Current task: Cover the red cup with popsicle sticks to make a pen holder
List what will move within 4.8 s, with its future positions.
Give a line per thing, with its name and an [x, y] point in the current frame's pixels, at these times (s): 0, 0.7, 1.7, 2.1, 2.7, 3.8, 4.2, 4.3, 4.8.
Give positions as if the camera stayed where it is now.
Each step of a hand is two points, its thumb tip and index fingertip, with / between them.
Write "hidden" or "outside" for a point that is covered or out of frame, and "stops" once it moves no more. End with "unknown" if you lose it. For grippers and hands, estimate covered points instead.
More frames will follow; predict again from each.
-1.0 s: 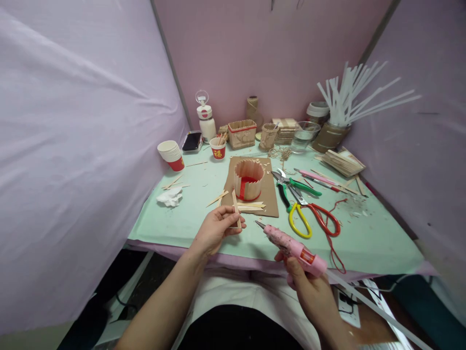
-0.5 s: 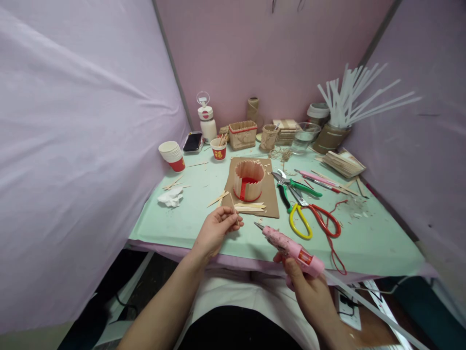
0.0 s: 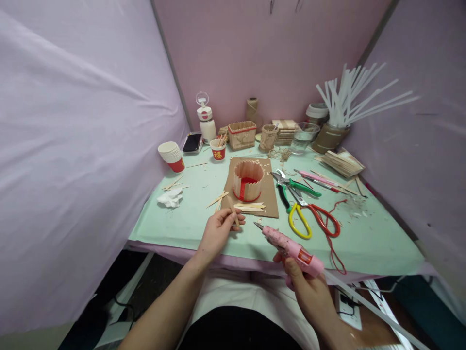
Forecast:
pink hot glue gun: [293, 252] [292, 251] [292, 251] [289, 248] [289, 248] [289, 249] [288, 250] [292, 251] [304, 254]
wooden popsicle stick: [234, 211] [236, 214] [236, 203] [235, 204] [235, 204] [236, 209] [236, 209] [238, 212] [253, 228]
left hand: [240, 211]/[242, 213] [240, 215]/[242, 215] [242, 206]/[240, 207] [242, 205]/[240, 209] [240, 203]/[239, 207] [241, 210]/[239, 214] [239, 210]/[239, 213] [242, 213]/[242, 216] [257, 232]/[254, 229]

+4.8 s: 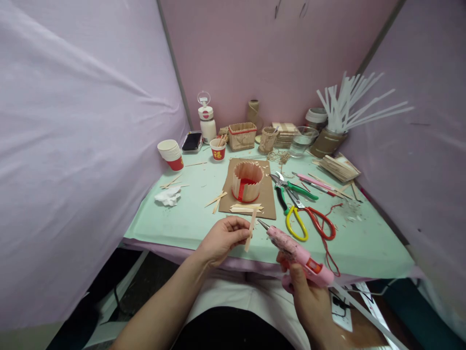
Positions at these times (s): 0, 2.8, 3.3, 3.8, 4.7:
pink hot glue gun: [300, 256] [289, 266] stops
wooden popsicle stick: [251, 228] [237, 208] stops
left hand: [255, 232]/[252, 230] [239, 208]/[237, 210] stops
right hand: [290, 259]/[279, 256] [275, 271]/[270, 246] stops

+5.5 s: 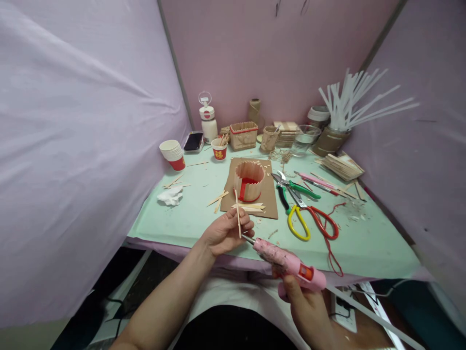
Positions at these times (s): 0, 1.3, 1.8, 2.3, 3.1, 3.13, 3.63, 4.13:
wooden popsicle stick: [238, 214] [236, 192] [241, 189] stops
left hand: [241, 213]/[238, 218] [234, 194]/[235, 196] [236, 194]/[240, 196] [237, 194]/[242, 196] [239, 193]/[245, 196] [239, 193]/[245, 196] [239, 193]/[244, 195] [241, 187]/[244, 176]

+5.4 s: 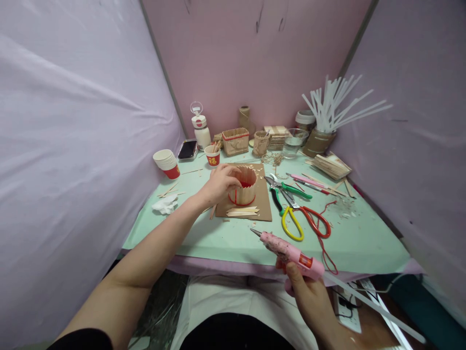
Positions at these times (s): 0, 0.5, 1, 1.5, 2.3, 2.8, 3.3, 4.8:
pink hot glue gun: [292, 256] [290, 254] [292, 254] [286, 254] [282, 253] [284, 254] hidden [282, 235]
narrow wooden popsicle stick: hidden hidden [210, 205] [210, 204] [203, 202] [214, 204] [216, 200] [230, 193]
left hand: [239, 184]/[242, 188] [237, 183]/[243, 188] [222, 170]/[229, 164] [207, 202]/[209, 203] [205, 204]/[204, 203] [210, 207]/[212, 208] [222, 199]/[222, 199] [230, 196]/[233, 199]
right hand: [287, 259]/[280, 273] [285, 257]/[280, 275] [286, 259]/[277, 266] [280, 259]/[273, 266] stops

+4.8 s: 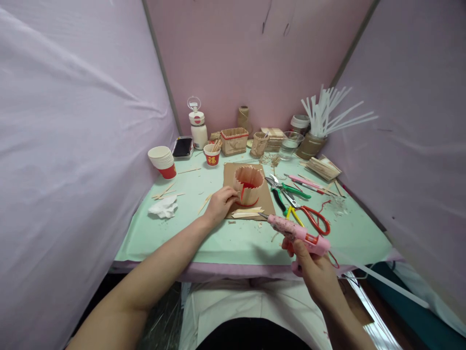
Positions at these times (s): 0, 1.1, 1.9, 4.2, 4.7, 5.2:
pink hot glue gun: [299, 235] [297, 237] [298, 236] [346, 224] stops
narrow wooden popsicle stick: [240, 193] [242, 193] [242, 194] [238, 193] [193, 183] [196, 181]
thin wooden popsicle stick: [189, 170] [189, 170] [189, 170] [189, 170] [189, 170] [203, 183]
left hand: [236, 197]/[240, 200] [239, 197]/[243, 201] [239, 196]/[243, 198] [238, 198]/[237, 198] [194, 185]/[193, 188] [209, 163]/[205, 160]
right hand: [293, 237]/[285, 249] [291, 238]/[285, 252] [292, 238]/[286, 251] [338, 213]/[353, 211] [246, 226]/[243, 212] [251, 241]/[247, 229]

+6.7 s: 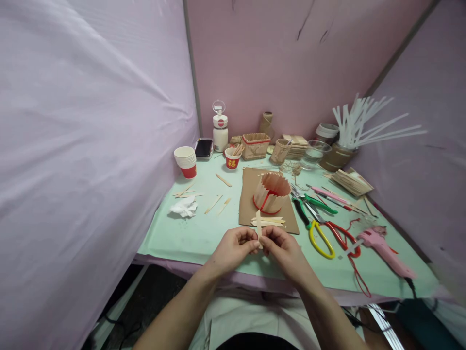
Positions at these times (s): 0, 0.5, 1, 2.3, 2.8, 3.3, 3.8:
thin wooden popsicle stick: [259, 228] [254, 233] [256, 228] [266, 239] [266, 242] [266, 239] [267, 231]
left hand: [262, 243]/[258, 245] [260, 231]/[258, 234] [263, 234]/[258, 239] [271, 238]/[267, 241] [271, 240]/[267, 246] stops
right hand: [259, 236]/[262, 241] [258, 235]/[259, 245] [263, 240]/[264, 243] [273, 239]/[273, 246] [271, 244]/[273, 253] [271, 244]/[271, 249] [273, 242]/[272, 246]

